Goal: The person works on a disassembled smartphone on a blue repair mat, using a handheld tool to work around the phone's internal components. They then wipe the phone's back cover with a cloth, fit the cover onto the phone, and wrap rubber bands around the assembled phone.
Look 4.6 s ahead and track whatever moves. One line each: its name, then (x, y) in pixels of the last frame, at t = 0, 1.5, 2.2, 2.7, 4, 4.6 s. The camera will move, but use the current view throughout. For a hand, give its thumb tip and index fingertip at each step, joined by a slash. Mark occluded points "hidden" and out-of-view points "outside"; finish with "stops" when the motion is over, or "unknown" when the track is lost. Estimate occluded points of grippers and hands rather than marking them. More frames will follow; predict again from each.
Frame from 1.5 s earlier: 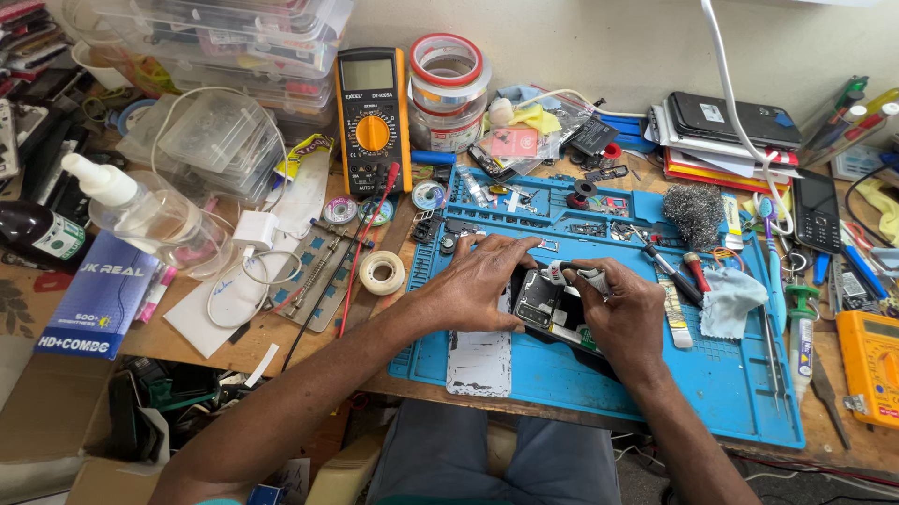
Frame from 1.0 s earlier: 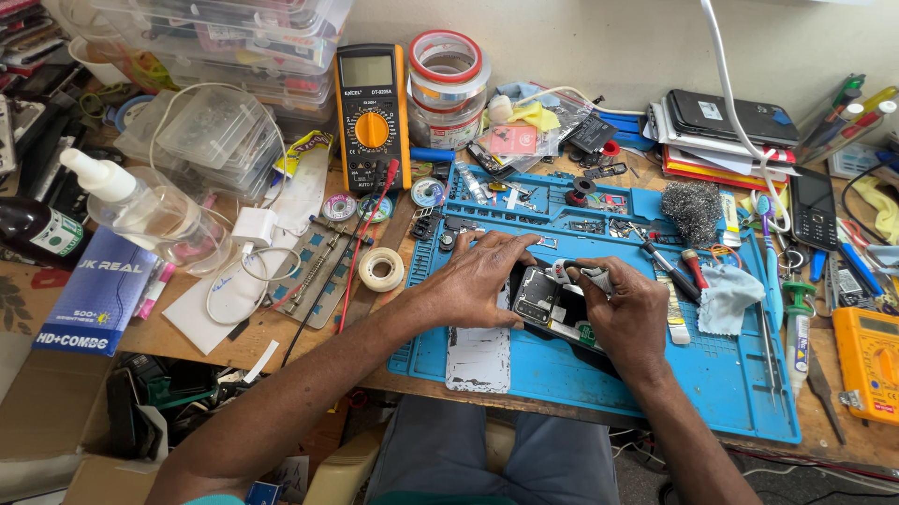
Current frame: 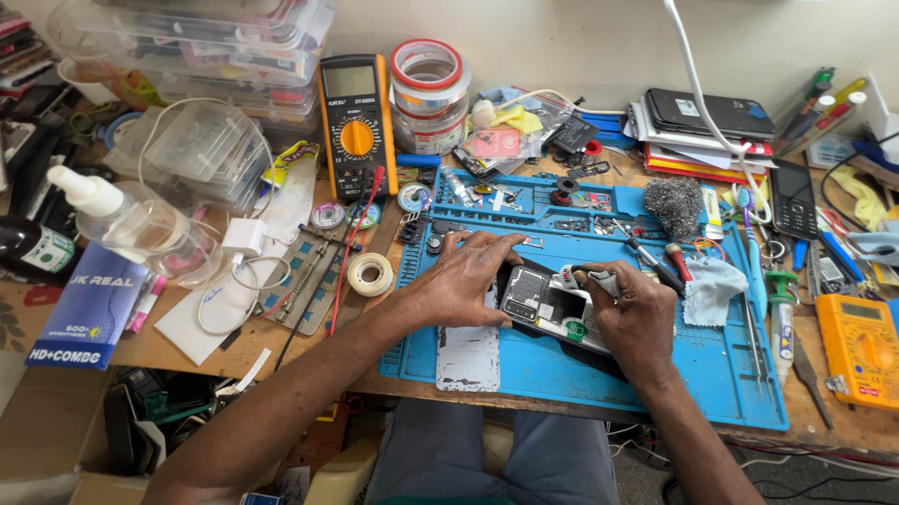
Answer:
squeezed glue tube: (591, 279) (590, 285) (596, 285) (595, 287) (612, 294) (624, 300)
right hand: (577, 278)/(585, 267) (581, 285)/(588, 272) (590, 288)/(601, 271) (604, 298)/(597, 274) (615, 299)/(609, 282) (624, 306)/(624, 290)

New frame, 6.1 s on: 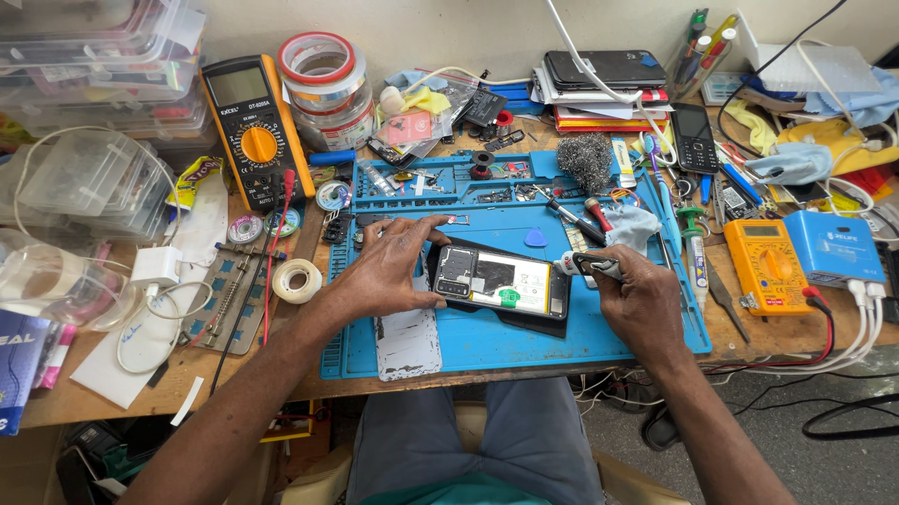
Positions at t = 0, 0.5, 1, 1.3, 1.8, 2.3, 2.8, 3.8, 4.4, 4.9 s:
squeezed glue tube: (591, 264) (602, 266) (599, 273) (600, 274) (601, 283) (604, 292) (607, 287) (610, 306) (612, 323) (615, 335)
left hand: (439, 316)/(447, 219) (438, 316)/(448, 220) (445, 313)/(453, 218) (452, 324)/(449, 223) (463, 316)/(454, 223) (475, 311)/(465, 222) (477, 313)/(467, 221) (470, 316)/(462, 228) stops
right hand: (594, 270)/(591, 255) (603, 272)/(601, 254) (606, 279)/(601, 261) (606, 280)/(601, 263) (610, 291)/(605, 272) (613, 302)/(606, 278) (616, 297)/(605, 271) (606, 316)/(601, 291) (603, 331)/(602, 311) (605, 344)/(605, 323)

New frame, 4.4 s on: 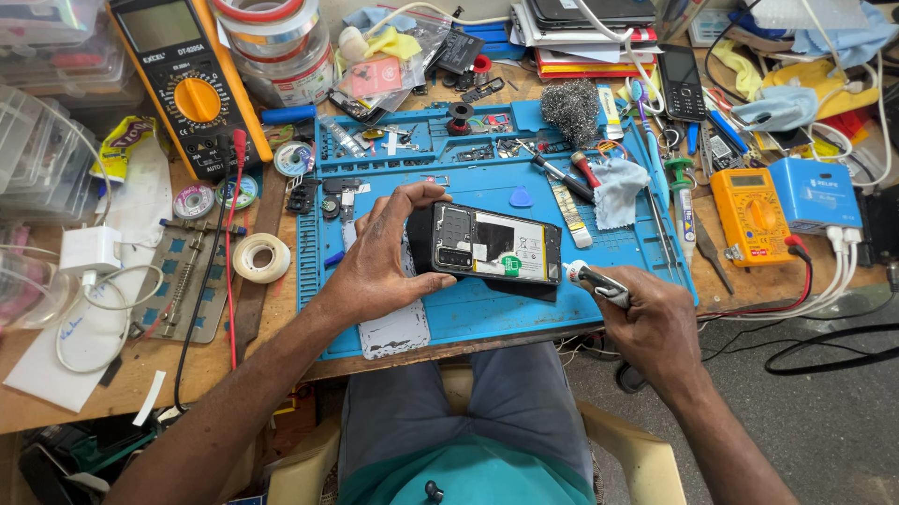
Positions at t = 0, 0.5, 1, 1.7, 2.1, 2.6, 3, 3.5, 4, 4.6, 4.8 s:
squeezed glue tube: (600, 283) (602, 295) (601, 301) (581, 266) (511, 240) (509, 237) (504, 239) (499, 242) (498, 248) (496, 257) (496, 260)
left hand: (451, 289)/(437, 193) (454, 292)/(441, 198) (459, 302)/(450, 206) (464, 293)/(456, 202) (473, 301)/(458, 199) stops
right hand: (590, 292)/(589, 271) (593, 305)/(592, 283) (594, 315)/(588, 291) (568, 278)/(578, 243) (499, 246)/(501, 219) (496, 243)/(499, 218) (497, 247)/(497, 220) (501, 254)/(494, 221) (504, 260)/(491, 226) (501, 268)/(489, 236) (499, 268)/(487, 239)

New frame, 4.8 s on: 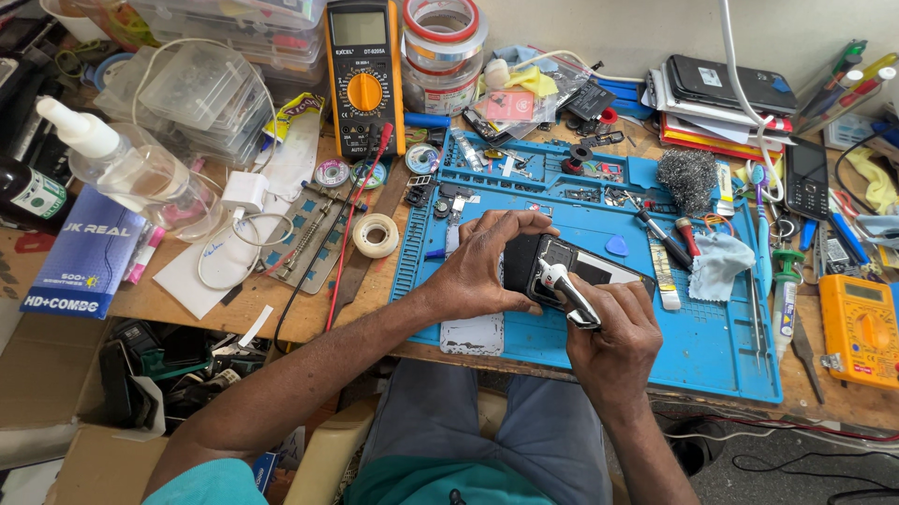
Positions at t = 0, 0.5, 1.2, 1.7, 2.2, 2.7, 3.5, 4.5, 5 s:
squeezed glue tube: (570, 293) (568, 304) (576, 310) (585, 307) (590, 304) (600, 308) (605, 309) (615, 312) (614, 313)
left hand: (540, 322)/(549, 230) (540, 314)/(542, 214) (543, 310)/(543, 217) (533, 313)/(541, 217) (533, 316)/(542, 223) (528, 315)/(540, 223) (520, 318)/(532, 221) stops
right hand: (570, 302)/(569, 272) (565, 314)/(566, 282) (564, 313)/(571, 295) (568, 310)/(575, 300) (575, 311)/(581, 303) (586, 313)/(592, 306) (591, 315)/(594, 304) (602, 321)/(605, 307) (599, 322)/(605, 314)

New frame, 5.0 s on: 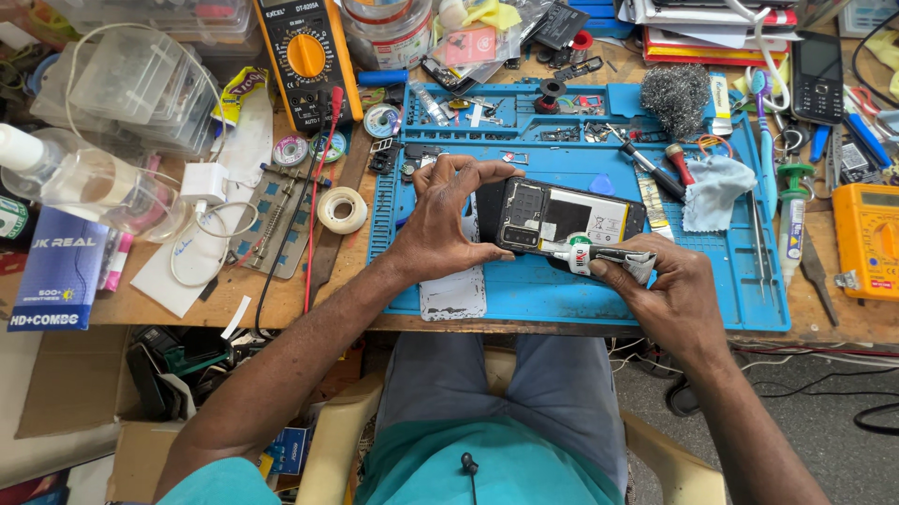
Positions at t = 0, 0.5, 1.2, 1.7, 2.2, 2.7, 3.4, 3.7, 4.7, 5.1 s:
squeezed glue tube: (608, 258) (615, 259) (633, 258) (645, 260) (655, 262) (666, 262) (668, 265) (668, 261) (704, 269) (709, 269)
left hand: (512, 275)/(514, 172) (509, 274)/(513, 173) (506, 272)/(509, 175) (503, 270)/(507, 175) (499, 266)/(504, 173) (498, 267)/(503, 173) (498, 267)/(502, 173) (499, 266)/(504, 171) (486, 263)/(495, 159) (467, 253)/(462, 182)
right hand: (593, 269)/(600, 260) (600, 266)/(603, 256) (620, 265)/(625, 263) (632, 266)/(635, 256) (643, 268)/(645, 259) (652, 268)/(652, 265) (658, 275)/(660, 256) (653, 274)/(661, 257) (682, 277)/(695, 247) (680, 277)/(695, 249)

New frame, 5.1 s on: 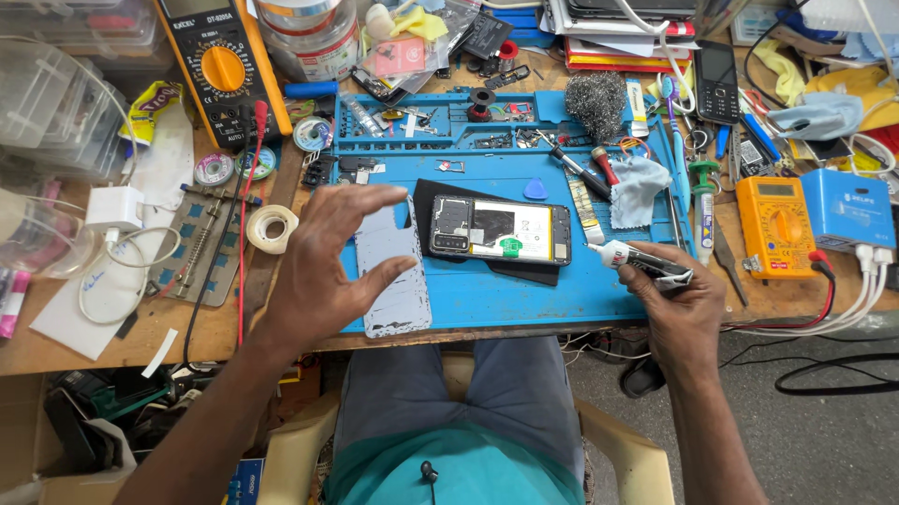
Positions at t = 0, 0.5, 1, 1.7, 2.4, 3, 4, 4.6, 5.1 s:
squeezed glue tube: (645, 262) (630, 249) (625, 250) (648, 251) (569, 185) (586, 240) (323, 321) (348, 313) (350, 313)
small blue glue cap: hidden (348, 236) (348, 236) (348, 236) (348, 236) (348, 236) hidden (370, 257) (371, 260)
left hand: (412, 266)/(399, 195) (372, 289)/(335, 237) (366, 291)/(325, 241) (385, 289)/(359, 228) (394, 256)/(382, 209) (418, 299)/(416, 268) (305, 327)/(348, 299) (348, 316)/(364, 292) (350, 319)/(363, 290)
right hand: (620, 271)/(631, 244) (617, 253)/(618, 238) (609, 253)/(611, 238) (635, 253)/(638, 229) (552, 191)/(559, 171) (623, 250)/(601, 224) (381, 226)/(368, 212) (381, 250)/(375, 241) (381, 256)/(375, 247)

